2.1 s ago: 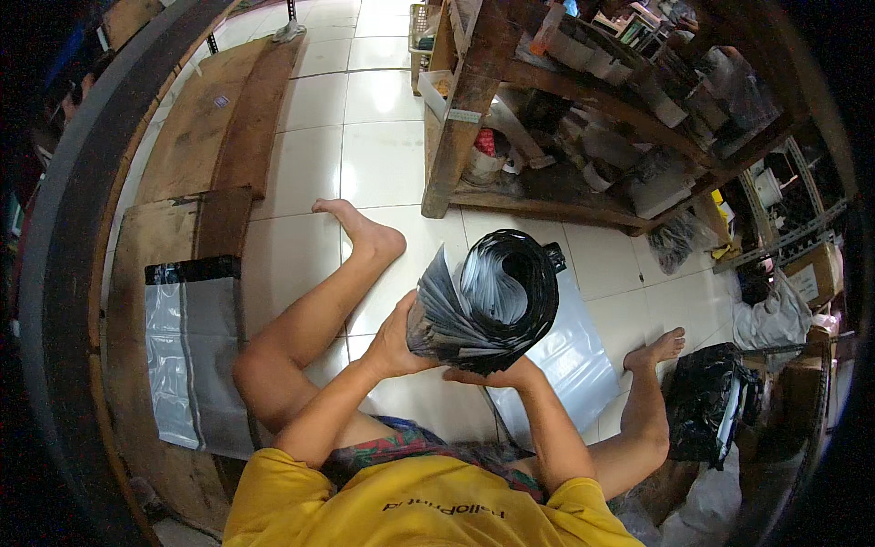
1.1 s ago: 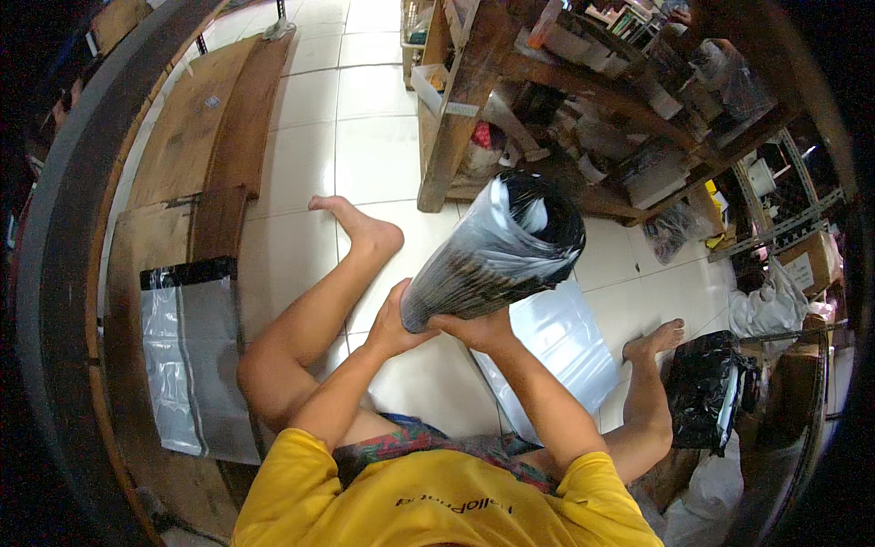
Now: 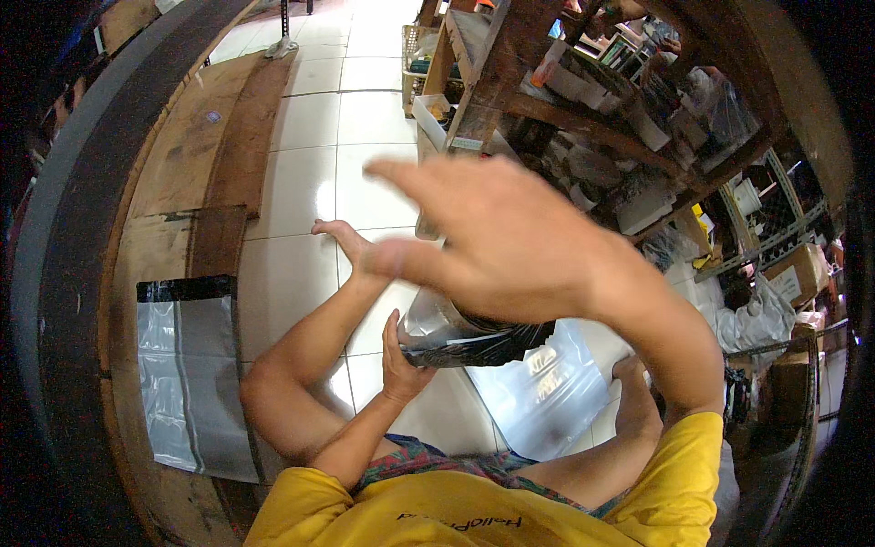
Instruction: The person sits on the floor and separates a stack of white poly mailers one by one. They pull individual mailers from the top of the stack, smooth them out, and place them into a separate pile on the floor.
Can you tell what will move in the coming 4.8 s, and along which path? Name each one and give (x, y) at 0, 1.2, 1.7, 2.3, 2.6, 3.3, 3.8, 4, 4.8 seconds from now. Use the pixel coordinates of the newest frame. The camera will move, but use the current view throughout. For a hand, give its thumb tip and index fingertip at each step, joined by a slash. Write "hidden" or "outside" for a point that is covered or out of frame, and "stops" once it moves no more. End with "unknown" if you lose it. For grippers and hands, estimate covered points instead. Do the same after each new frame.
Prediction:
stack of white poly mailers with black flaps: (458, 325) (449, 333) (468, 321) (464, 333) (469, 307) (478, 302) stops
left hand: (439, 356)/(393, 314) (429, 359)/(409, 309) (440, 357)/(405, 308) (440, 357)/(399, 310) (445, 359)/(404, 311) (452, 356)/(409, 313) stops
right hand: (380, 263)/(402, 180) (401, 259)/(410, 153) (430, 230)/(427, 131) (385, 262)/(375, 155) (432, 245)/(431, 155) (508, 253)/(485, 219) (503, 246)/(500, 217) (506, 246)/(505, 220) (528, 273)/(518, 253)

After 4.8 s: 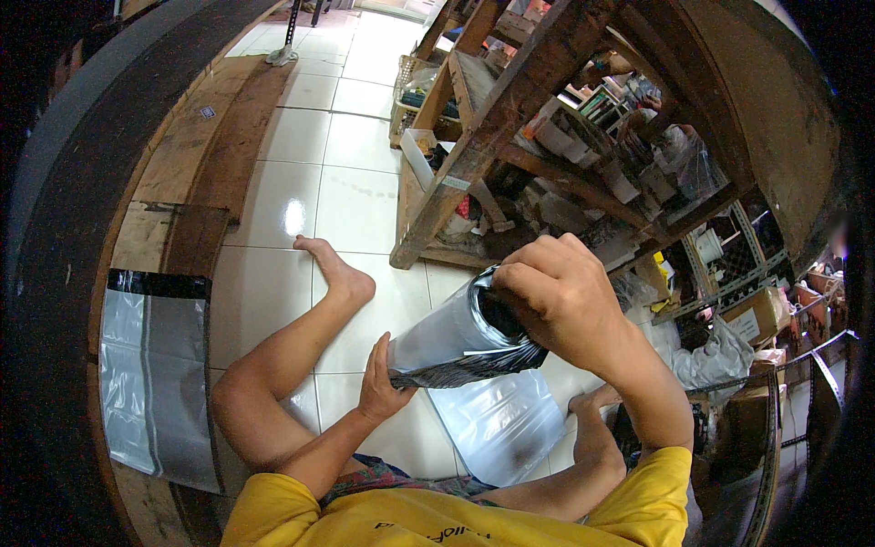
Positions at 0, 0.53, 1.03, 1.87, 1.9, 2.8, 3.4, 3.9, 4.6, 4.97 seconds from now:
stack of white poly mailers with black flaps: (458, 335) (450, 338) (453, 339) (455, 345) (455, 344) (460, 334) (460, 336) (435, 356) (437, 364) (445, 340)
right hand: (511, 304)/(505, 286) (511, 324)/(501, 300) (487, 311)/(470, 284) (494, 304)/(478, 290) (495, 307)/(477, 294) (491, 289)/(482, 259) (496, 306)/(469, 288) (420, 289)/(428, 212) (418, 275)/(419, 186) (458, 263)/(460, 191)

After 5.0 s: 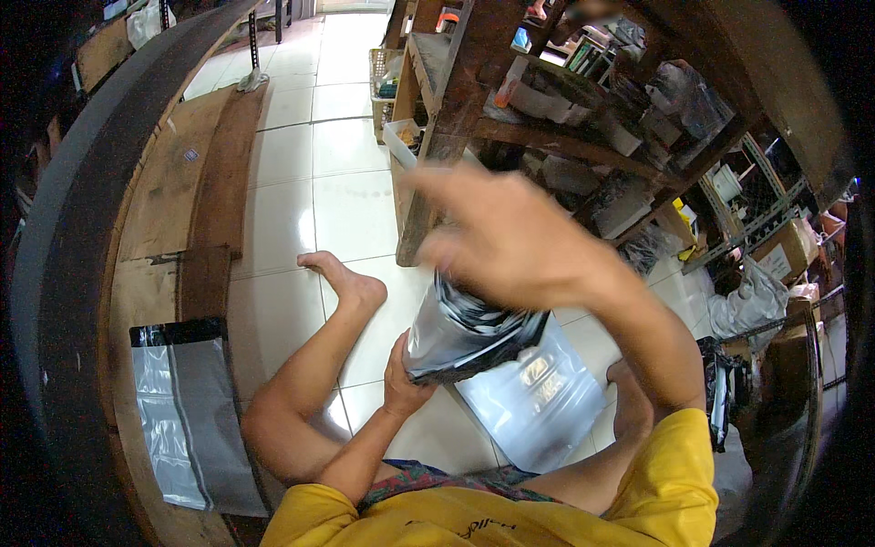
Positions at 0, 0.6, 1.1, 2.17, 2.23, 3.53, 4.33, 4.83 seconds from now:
stack of white poly mailers with black flaps: (462, 332) (452, 334) (447, 313) (424, 307) (428, 316) (433, 297) (426, 350) (429, 381)
left hand: (438, 372)/(408, 333) (437, 373)/(398, 330) (431, 373)/(399, 333) (424, 383)/(408, 353) (430, 381)/(417, 354) (427, 371)/(419, 349) stops
right hand: (426, 274)/(420, 189) (382, 257)/(389, 179) (457, 211)/(458, 136) (485, 189)/(469, 135) (458, 247)/(457, 192) (597, 172)/(539, 123) (451, 354)/(451, 315) (452, 343)/(425, 311)

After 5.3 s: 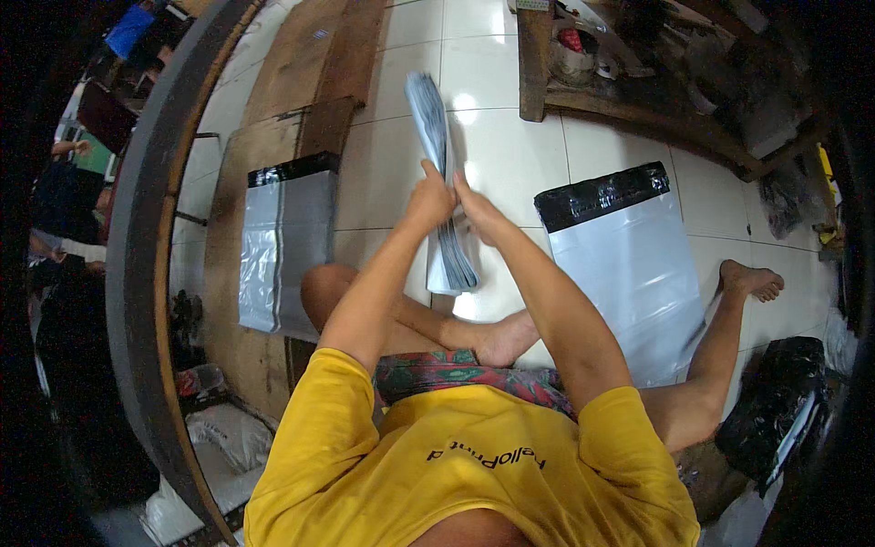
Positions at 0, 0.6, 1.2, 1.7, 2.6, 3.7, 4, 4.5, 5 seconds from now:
stack of white poly mailers with black flaps: (443, 185) (470, 183) (449, 202) (470, 177) (470, 184) (460, 172) (455, 166) (467, 193) (468, 175)
left hand: (455, 188)/(427, 164) (505, 230)/(503, 202) (420, 208)/(379, 190) (429, 174)/(381, 167) (409, 183)/(388, 188) (392, 190)/(377, 191) (387, 177)/(363, 176) (412, 102)/(397, 95) (421, 113)/(408, 96)
right hand: (449, 173)/(449, 181) (513, 213)/(521, 210) (514, 213)/(523, 208) (527, 153)/(536, 145) (546, 169)/(549, 150) (522, 139)/(521, 124) (525, 132)/(534, 117) (511, 265)/(529, 268) (501, 250)/(508, 253)

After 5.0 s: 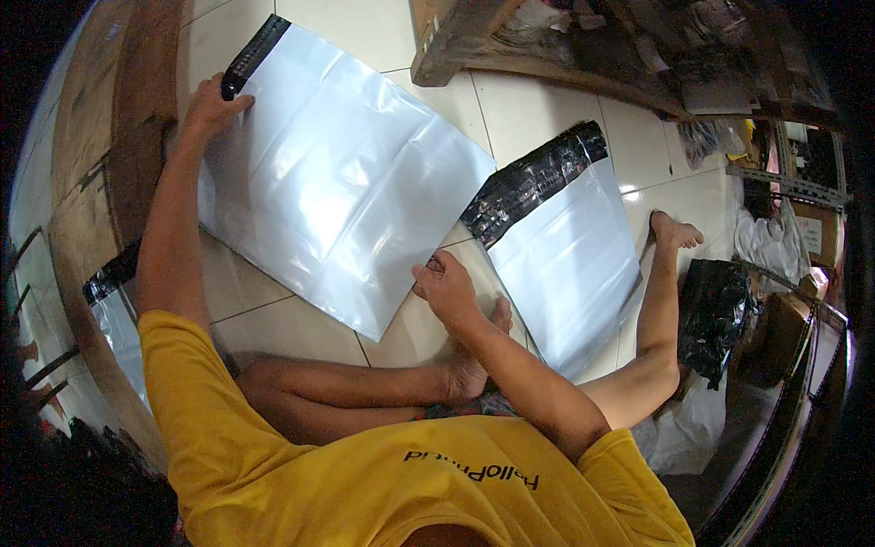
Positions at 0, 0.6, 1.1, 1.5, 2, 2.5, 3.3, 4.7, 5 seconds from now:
left hand: (247, 99)/(224, 78) (253, 104)/(226, 66) (243, 106)/(220, 72) (489, 271)/(504, 255) (501, 297)/(511, 289) (514, 277)/(517, 272) (504, 274)/(524, 267) (496, 188)/(489, 168) (493, 173)/(486, 161)
right hand: (415, 267)/(420, 262) (414, 262)/(422, 252) (413, 263)/(418, 258) (534, 337)/(546, 318) (523, 332)/(532, 318) (537, 346)/(550, 330) (564, 353)/(586, 334) (566, 342)/(563, 341) (565, 340)/(563, 341)

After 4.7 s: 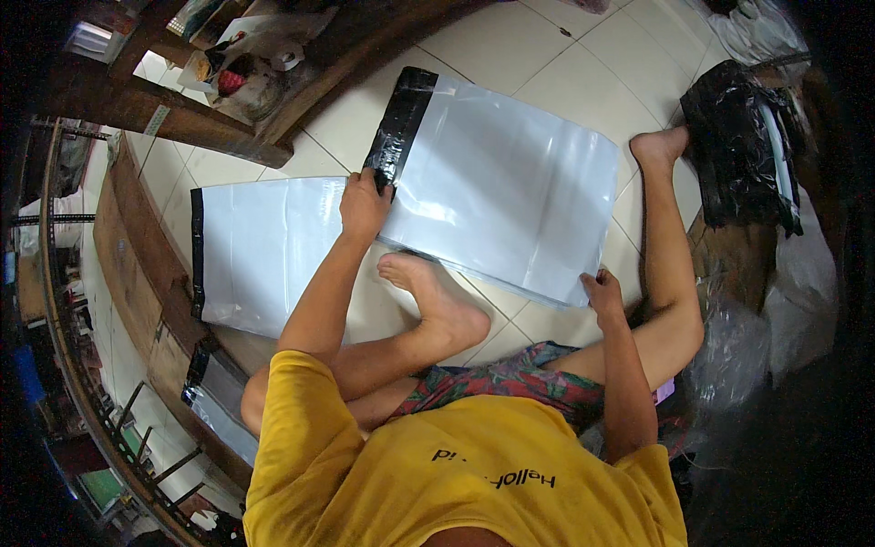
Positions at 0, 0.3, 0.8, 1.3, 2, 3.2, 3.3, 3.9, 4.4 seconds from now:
left hand: (387, 187)/(372, 177) (379, 177)/(370, 173) (360, 178)/(355, 162) (425, 219)/(424, 202) (480, 265)/(482, 258) (473, 274)/(480, 265) (473, 274)/(480, 265) (483, 265)/(484, 260) (482, 251)/(486, 243)
right hand: (582, 275)/(583, 275) (579, 274)/(581, 276) (573, 274)/(582, 275) (552, 283)/(558, 270) (522, 282)/(522, 269) (521, 294)/(521, 286) (520, 295)/(519, 287) (522, 275)/(524, 269) (546, 272)/(545, 259)

